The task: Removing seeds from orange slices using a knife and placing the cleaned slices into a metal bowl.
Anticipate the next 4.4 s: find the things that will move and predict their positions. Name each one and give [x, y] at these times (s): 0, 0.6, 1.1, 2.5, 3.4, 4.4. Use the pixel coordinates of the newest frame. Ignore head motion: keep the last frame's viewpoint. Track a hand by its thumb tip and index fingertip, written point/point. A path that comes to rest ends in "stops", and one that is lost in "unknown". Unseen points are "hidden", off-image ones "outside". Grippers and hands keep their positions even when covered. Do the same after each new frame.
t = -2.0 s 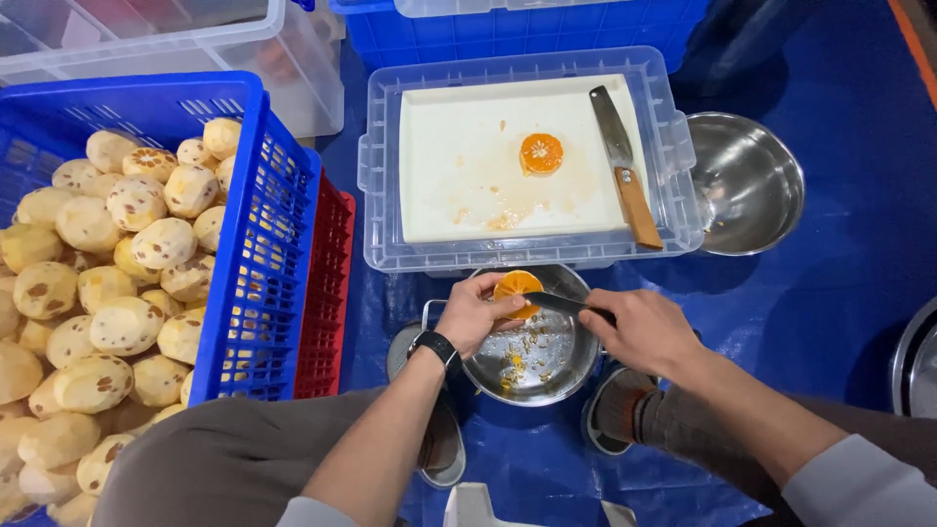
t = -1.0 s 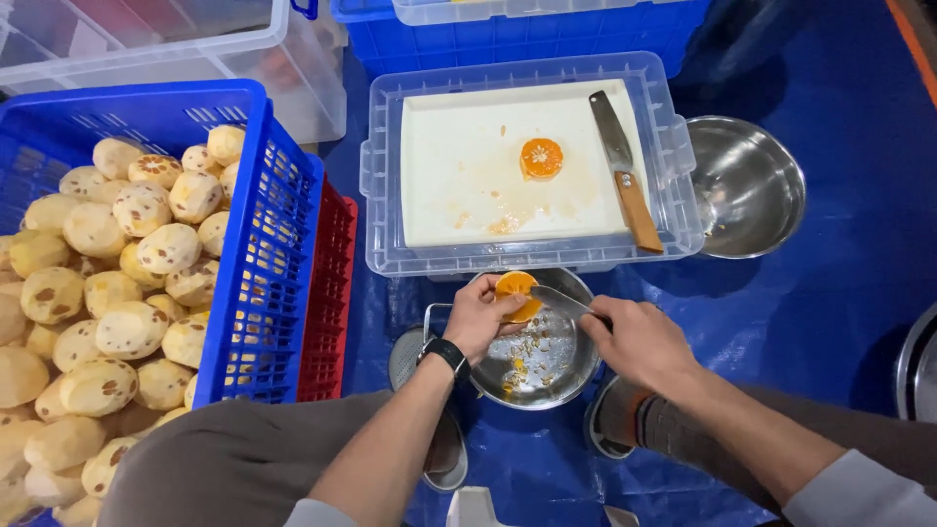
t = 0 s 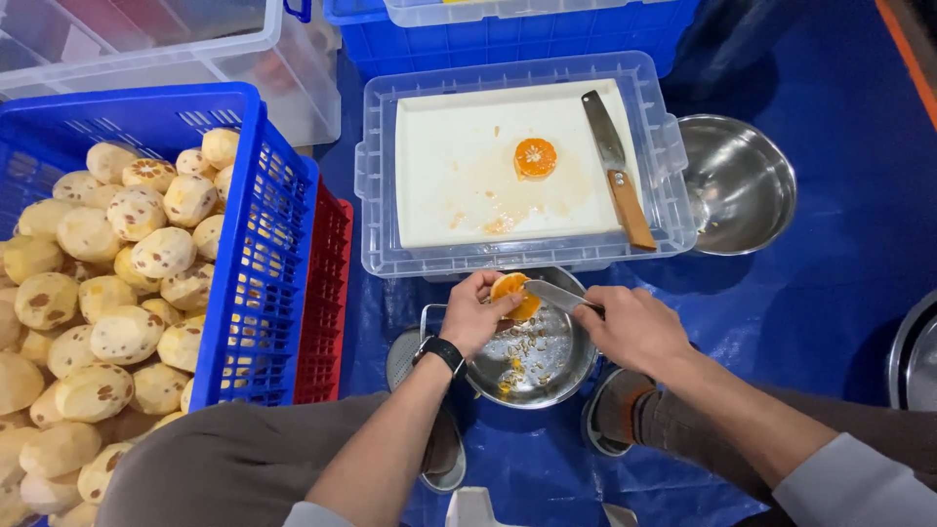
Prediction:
peeled orange slice: [514, 296] [521, 307] [518, 315] [520, 317] [521, 294] [510, 292]
left hand: [521, 297]/[508, 280] [519, 302]/[514, 288] [514, 304]/[510, 294] [518, 309]/[509, 302] [522, 293]/[513, 273] [507, 283]/[496, 277]
right hand: [585, 303]/[586, 319] [582, 309]/[586, 314] [580, 311]/[585, 313] [578, 306]/[591, 327] [594, 298]/[592, 301] [596, 320]/[597, 324]

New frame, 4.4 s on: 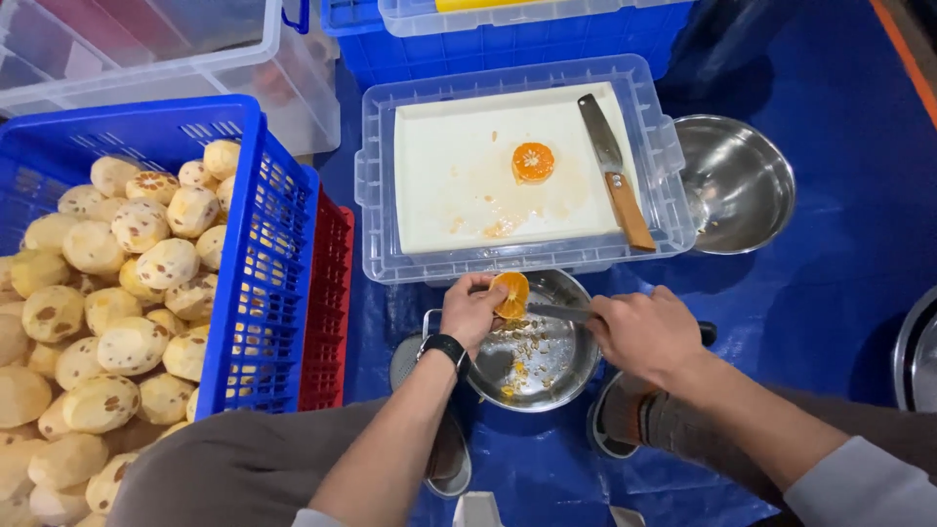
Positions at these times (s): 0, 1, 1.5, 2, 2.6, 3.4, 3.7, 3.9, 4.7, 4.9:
black-handled knife: [586, 316] [592, 320] [596, 305] [595, 307] [592, 265] [596, 233] [594, 251] [590, 293] [584, 329] [579, 334]
peeled orange slice: [509, 294] [527, 276] [535, 289] [526, 291] [482, 213] [474, 210] stops
peeled orange slice: [533, 162] [533, 162] [533, 162] [533, 162] [533, 162] [521, 171] [517, 228] [516, 293] [520, 327] [521, 325]
left hand: [506, 286]/[495, 281] [520, 282]/[521, 273] [530, 312]/[526, 270] [516, 307]/[514, 260] [481, 217]/[471, 200] [529, 178]/[527, 167] [519, 221]/[512, 211] [513, 283]/[510, 278] [523, 329]/[513, 307] [523, 329]/[512, 307]
right hand: [595, 321]/[596, 325] [594, 324]/[595, 340] [597, 307]/[598, 331] [598, 313]/[593, 321] [597, 282]/[598, 277] [608, 246]/[605, 239] [606, 261]/[598, 252] [603, 302]/[599, 304] [589, 334]/[592, 331] [584, 337]/[584, 334]

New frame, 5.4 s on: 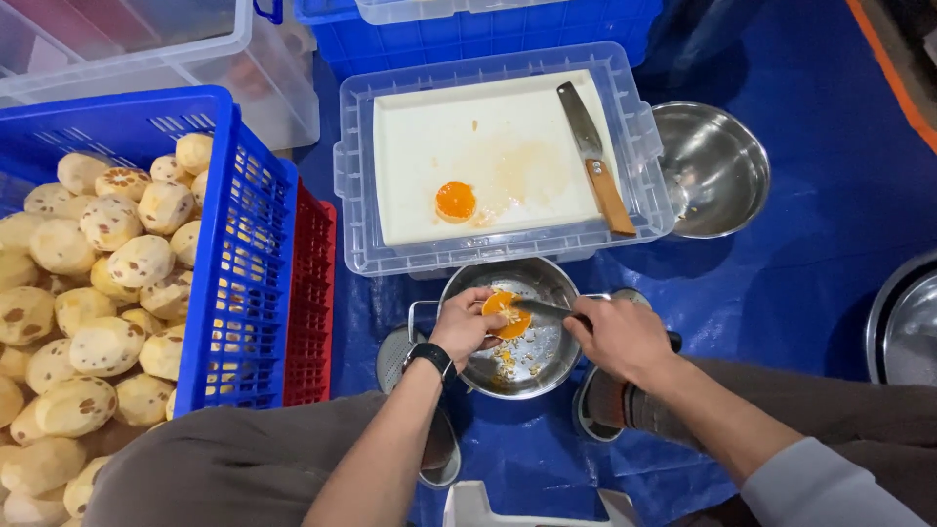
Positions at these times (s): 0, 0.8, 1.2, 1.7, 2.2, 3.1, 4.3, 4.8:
peeled orange slice: [507, 313] [510, 312] [500, 303] [502, 303] [507, 302] [515, 310] [509, 291] [506, 291]
left hand: [507, 319]/[496, 295] [512, 320]/[501, 294] [512, 316]/[495, 289] [517, 308]/[498, 290] [521, 313]/[506, 292] [517, 308]/[509, 302] [506, 292]/[499, 285] [513, 301]/[494, 279]

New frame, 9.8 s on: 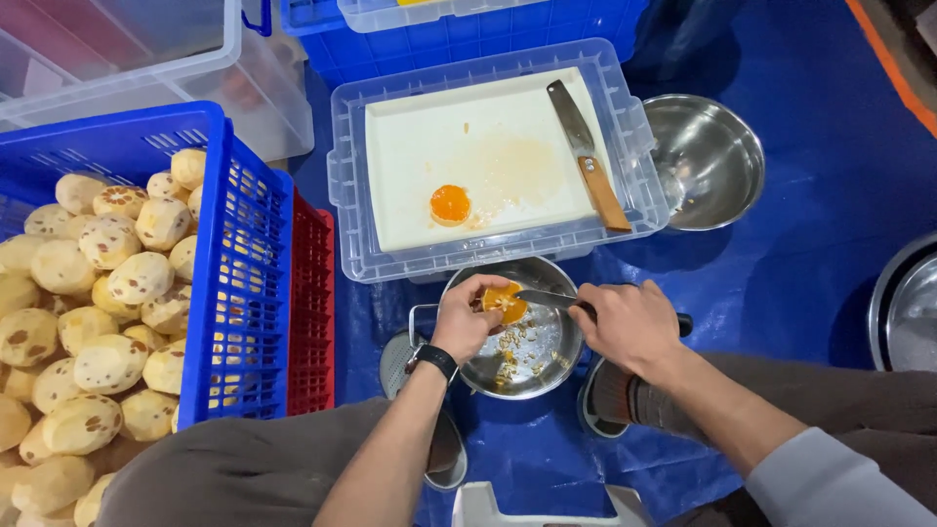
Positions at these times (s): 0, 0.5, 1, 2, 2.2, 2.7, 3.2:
left hand: [504, 314]/[506, 281] [509, 311]/[517, 282] [511, 312]/[502, 288] [505, 314]/[502, 288] [504, 318]/[502, 288] [498, 302]/[497, 284] [497, 287]/[485, 273]

